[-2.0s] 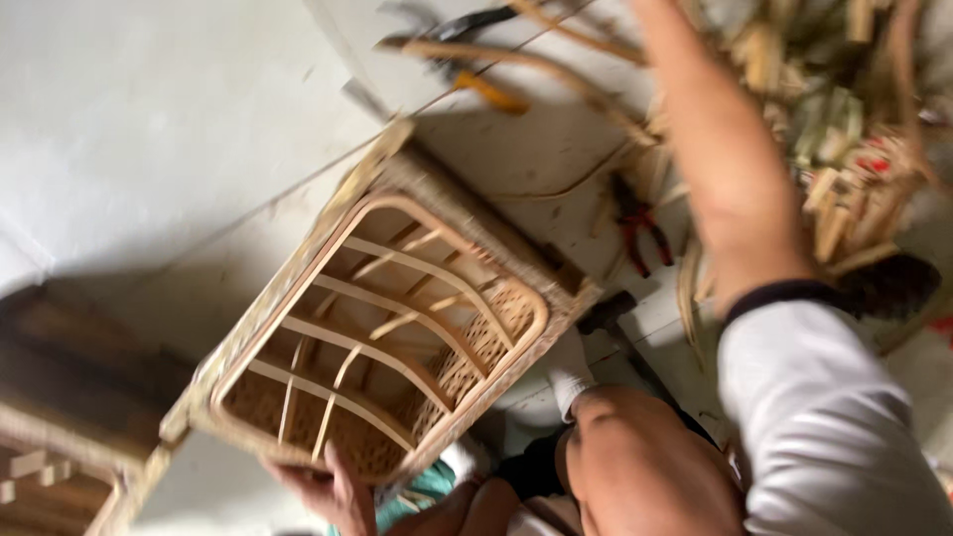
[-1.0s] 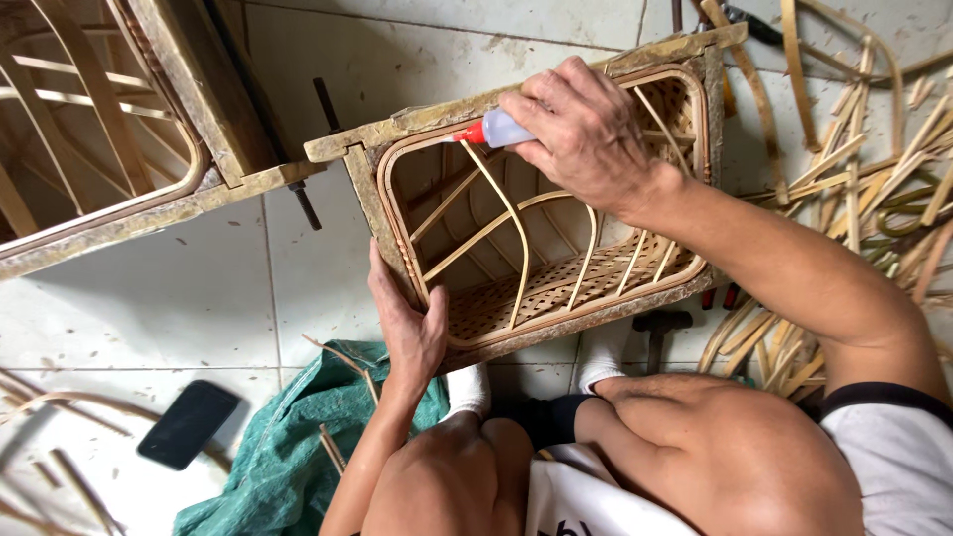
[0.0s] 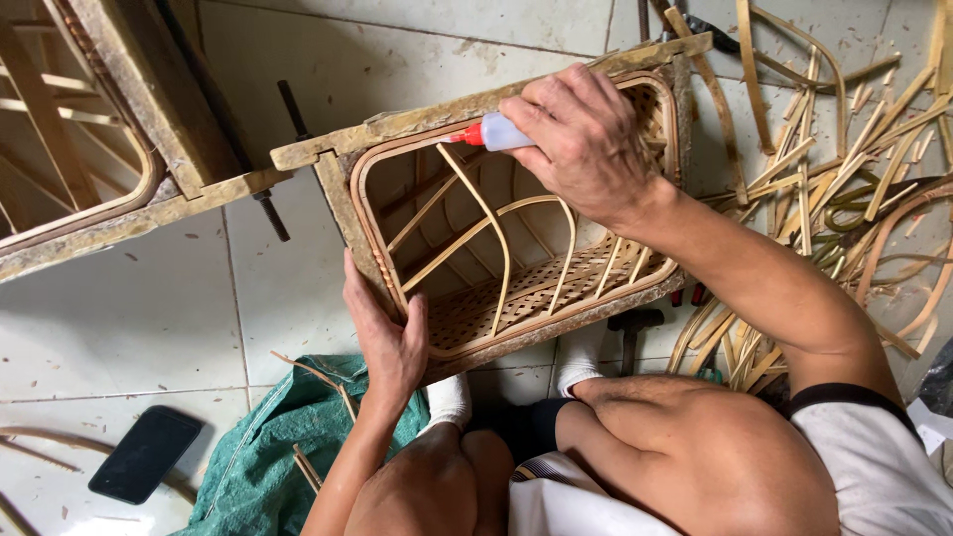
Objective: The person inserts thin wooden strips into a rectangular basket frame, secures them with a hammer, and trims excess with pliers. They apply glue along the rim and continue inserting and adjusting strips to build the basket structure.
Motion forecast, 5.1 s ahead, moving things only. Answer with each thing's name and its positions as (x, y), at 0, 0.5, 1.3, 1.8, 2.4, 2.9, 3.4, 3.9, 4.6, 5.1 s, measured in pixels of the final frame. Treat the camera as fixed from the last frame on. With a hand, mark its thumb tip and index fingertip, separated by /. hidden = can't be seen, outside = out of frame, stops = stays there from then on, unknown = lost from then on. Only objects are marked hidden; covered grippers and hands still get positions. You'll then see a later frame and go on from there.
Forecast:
small glue bottle with red nozzle: (500, 132) (526, 130) (564, 112) (575, 111) (611, 98) (653, 88) (650, 81) (638, 198) (639, 219) (644, 254)
woven basket in rectangular wooden frame: (512, 217) (501, 220) (488, 226) (481, 225) (467, 219) (460, 215) (448, 213) (443, 208) (436, 194) (437, 187)
left hand: (414, 297)/(343, 251) (405, 298)/(334, 251) (395, 299)/(325, 252) (391, 300)/(321, 254) (379, 305)/(309, 256) (371, 303)/(302, 256) (359, 304)/(292, 261) (353, 304)/(291, 259) (339, 300)/(279, 256) (342, 295)/(279, 251)
right hand: (504, 142)/(506, 106) (525, 140)/(530, 102) (565, 123)/(577, 92) (595, 113)/(593, 88) (627, 103)/(631, 78) (664, 91)/(676, 65) (669, 81)/(677, 55) (644, 208)/(629, 209) (642, 222)/(628, 233) (646, 255)/(634, 263)

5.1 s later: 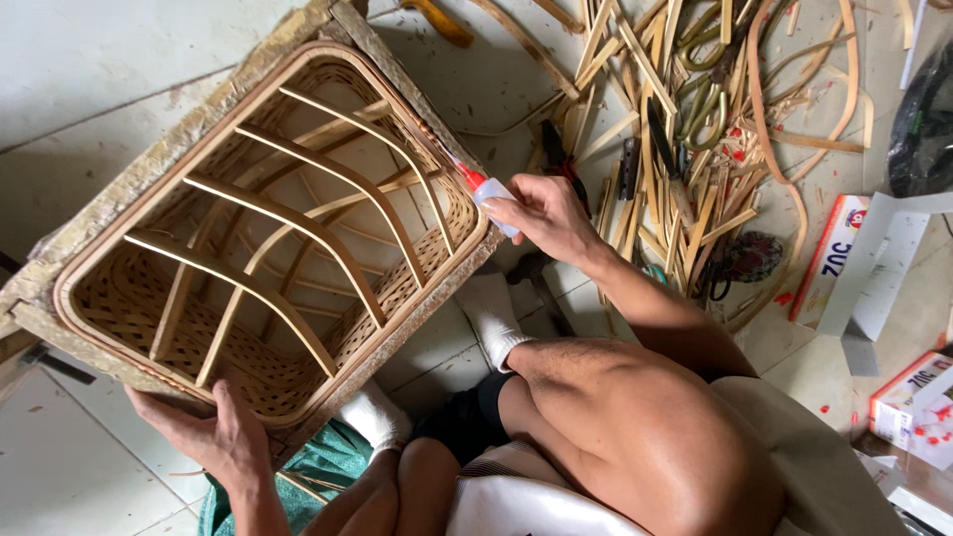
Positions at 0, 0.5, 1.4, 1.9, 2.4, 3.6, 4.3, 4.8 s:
small glue bottle with red nozzle: (494, 201) (493, 198) (527, 229) (524, 227) (487, 256) (436, 300) (408, 325) (381, 349)
woven basket in rectangular wooden frame: (272, 234) (267, 227) (252, 230) (251, 230) (270, 240) (328, 222) (334, 219) (340, 213)
left hand: (226, 384)/(131, 380) (224, 380)/(126, 375) (198, 376)/(83, 388) (253, 434)/(144, 453) (277, 425)/(171, 438) (329, 391)/(200, 431) (341, 382)/(211, 416) (346, 379)/(215, 413)
right hand: (490, 204)/(495, 212) (489, 203)/(498, 217) (534, 244)/(528, 206) (535, 233)/(522, 208) (507, 262)/(486, 234) (452, 306)/(431, 280) (419, 331)/(407, 309) (398, 350)/(384, 331)

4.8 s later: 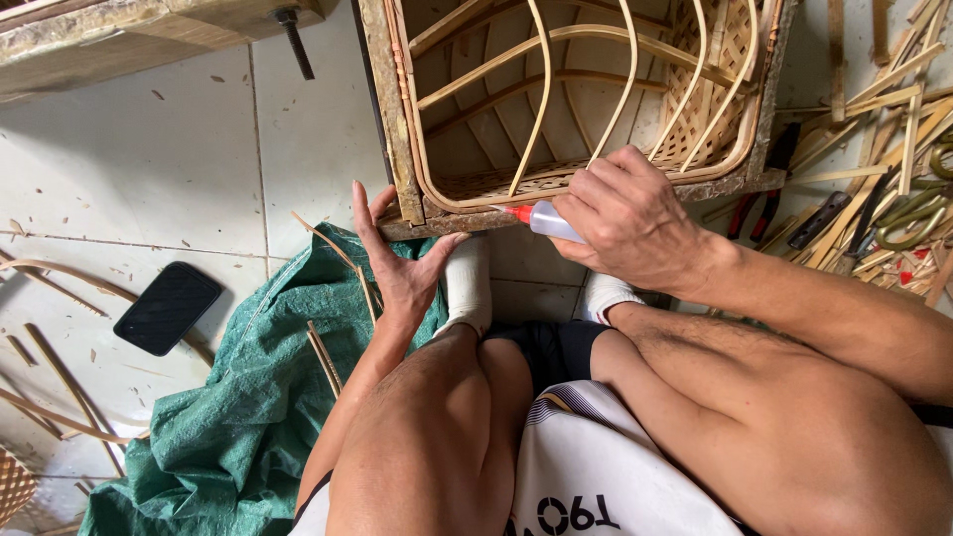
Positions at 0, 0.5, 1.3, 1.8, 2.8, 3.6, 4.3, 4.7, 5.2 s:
small glue bottle with red nozzle: (549, 222) (545, 208) (429, 118) (412, 38) (408, 1) outside outside outside outside
woven basket in rectangular wooden frame: (581, 82) (585, 83) (599, 70) (591, 73) (583, 75) (574, 84) (570, 86) (566, 93) (563, 92)
left hand: (465, 239)/(352, 189) (449, 237)/(374, 182) (436, 210)/(409, 169) (433, 214)/(408, 171) (432, 217)/(410, 176) (427, 221)/(407, 180) (424, 223)/(402, 181) (420, 224)/(398, 188) (416, 221)/(396, 187)
right hand: (559, 234)/(570, 205) (548, 217)/(555, 180) (437, 96)/(421, 70) outside outside outside outside outside outside

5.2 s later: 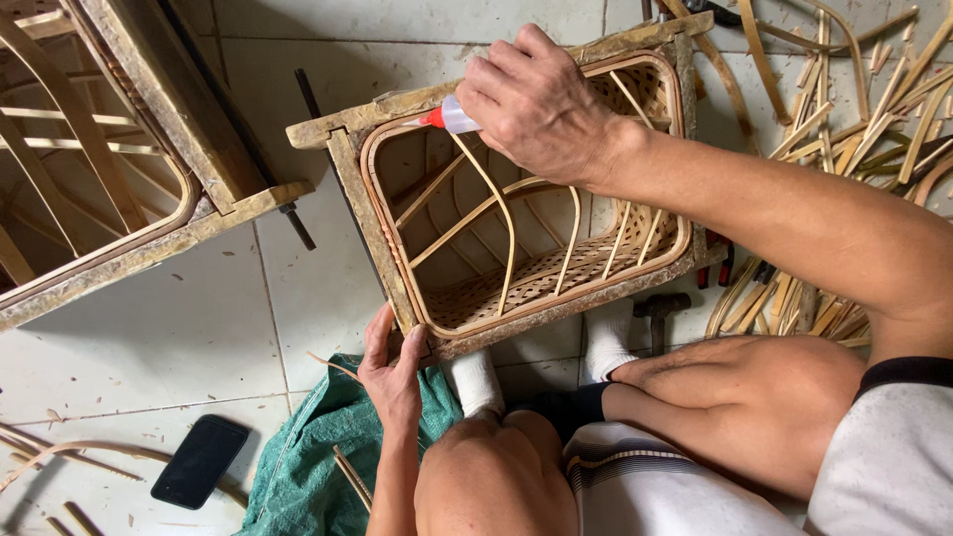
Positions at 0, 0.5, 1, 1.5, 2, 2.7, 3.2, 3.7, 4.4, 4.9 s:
small glue bottle with red nozzle: (460, 115) (525, 100) (538, 98) (563, 92) (632, 75) (661, 72) (642, 170) (650, 198) (649, 230) (656, 285)
woven basket in rectangular wooden frame: (524, 197) (515, 204) (504, 209) (487, 213) (474, 213) (461, 207) (445, 202) (439, 199) (444, 186) (440, 173)
left hand: (418, 332)/(395, 304) (412, 332)/(388, 304) (403, 334)/(378, 306) (391, 339)/(368, 308) (378, 342)/(358, 314) (365, 345)/(349, 314) (347, 342)/(335, 312) (347, 342)/(333, 311) (354, 334)/(340, 305) (345, 329)/(341, 308)
right hand: (478, 103)/(488, 94) (529, 106)/(538, 75) (550, 94)/(560, 72) (577, 82)/(583, 71) (648, 67)/(657, 52) (661, 80)/(681, 56) (650, 170)/(633, 184) (656, 196)/(639, 208) (651, 231)/(643, 248) (658, 284)/(648, 295)

